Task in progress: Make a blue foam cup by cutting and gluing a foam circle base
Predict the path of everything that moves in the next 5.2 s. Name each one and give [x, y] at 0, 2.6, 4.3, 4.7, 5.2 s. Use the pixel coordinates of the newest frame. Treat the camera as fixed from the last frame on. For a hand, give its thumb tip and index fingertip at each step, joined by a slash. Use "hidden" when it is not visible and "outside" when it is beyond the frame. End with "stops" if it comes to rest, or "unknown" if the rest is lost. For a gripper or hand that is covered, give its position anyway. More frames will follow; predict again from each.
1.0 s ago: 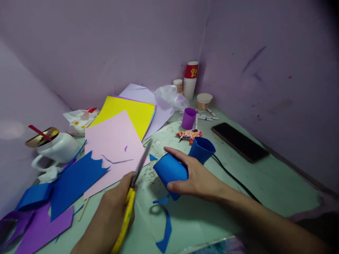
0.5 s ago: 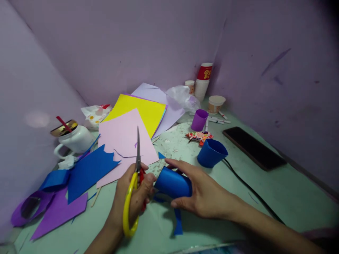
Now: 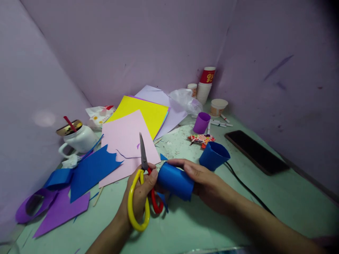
scissors with yellow and red handles: [144, 180] hidden [151, 184] stops
small blue foam cup: [176, 181] [185, 177] [186, 170] [184, 174] [184, 173]
right hand: [182, 167]/[169, 164] [185, 167]/[170, 163] [178, 179]/[176, 151] [175, 183]/[176, 150] [174, 183]/[176, 150]

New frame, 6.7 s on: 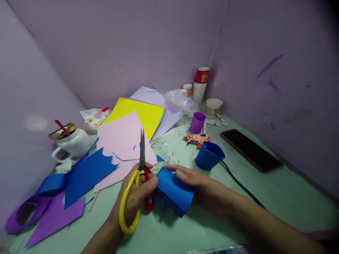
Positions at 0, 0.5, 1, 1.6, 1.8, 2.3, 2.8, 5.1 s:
scissors with yellow and red handles: [141, 178] [139, 179] [151, 183] [150, 184] [149, 184] [149, 186] [141, 187] [148, 182]
small blue foam cup: [174, 191] [180, 177] [180, 179] [178, 181] [179, 180] [179, 179] [178, 176] [176, 174]
left hand: [159, 176]/[151, 167] [140, 182]/[144, 171] [144, 192]/[153, 169] [139, 190]/[148, 169] [137, 191]/[147, 171] [136, 192]/[147, 174] [132, 192]/[145, 173] [138, 188]/[147, 167]
right hand: [173, 175]/[159, 170] [175, 172]/[171, 159] [171, 180]/[169, 158] [169, 181]/[168, 160] [169, 182]/[168, 159] [169, 182]/[169, 158] [170, 180]/[170, 156] [169, 181]/[167, 156]

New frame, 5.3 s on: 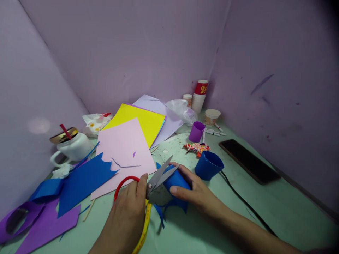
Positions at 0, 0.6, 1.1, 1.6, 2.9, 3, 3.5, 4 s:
scissors with yellow and red handles: [147, 190] [128, 186] [139, 185] [139, 187] [145, 190] [146, 190] [126, 186] [135, 188]
small blue foam cup: [177, 183] [174, 184] [169, 197] [175, 182] [177, 183] [177, 183] [176, 179] [166, 195]
left hand: [136, 198]/[146, 176] [143, 181]/[139, 177] [158, 191]/[149, 177] [142, 188]/[144, 176] [133, 198]/[145, 179] [135, 199]/[147, 180] [142, 188]/[137, 179] [159, 196]/[145, 181]
right hand: [170, 189]/[168, 164] [170, 193]/[167, 165] [170, 201]/[165, 167] [179, 179]/[166, 167] [177, 178]/[171, 163] [177, 178]/[171, 163] [175, 190]/[172, 162] [163, 214]/[161, 176]

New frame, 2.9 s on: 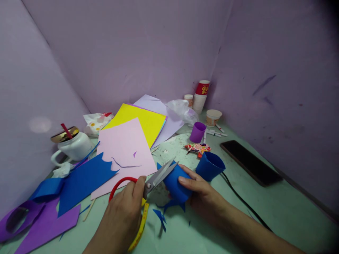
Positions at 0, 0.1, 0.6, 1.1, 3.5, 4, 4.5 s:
scissors with yellow and red handles: [146, 190] [146, 191] [126, 187] [136, 188] [148, 193] [149, 195] [134, 190]
small blue foam cup: [178, 183] [178, 184] [176, 180] [166, 196] [179, 192] stops
left hand: [133, 199]/[145, 179] [135, 199]/[147, 181] [142, 188]/[138, 179] [160, 197]/[145, 181] [141, 202]/[152, 183] [140, 204]/[150, 185] [147, 184]/[143, 180]
right hand: [178, 179]/[171, 163] [178, 179]/[172, 164] [176, 191]/[173, 162] [163, 215]/[162, 177] [174, 189]/[171, 166] [175, 188]/[171, 167] [174, 188]/[169, 167]

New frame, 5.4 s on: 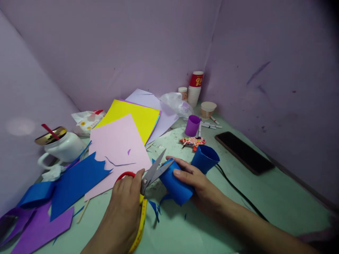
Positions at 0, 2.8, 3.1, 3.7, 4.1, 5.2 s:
scissors with yellow and red handles: [142, 186] [144, 189] [143, 190] [119, 186] [129, 185] [108, 184]
small blue foam cup: [176, 182] [174, 185] [174, 185] [172, 186] [165, 194] [168, 145]
left hand: [137, 195]/[144, 171] [134, 197]/[143, 177] [132, 199]/[143, 179] [138, 181]/[132, 176] [150, 188]/[141, 175] [124, 170]/[120, 171]
right hand: [173, 170]/[166, 158] [164, 186]/[166, 161] [164, 187]/[166, 162] [167, 181]/[161, 166] [160, 229]/[158, 165] [166, 138]/[165, 121]

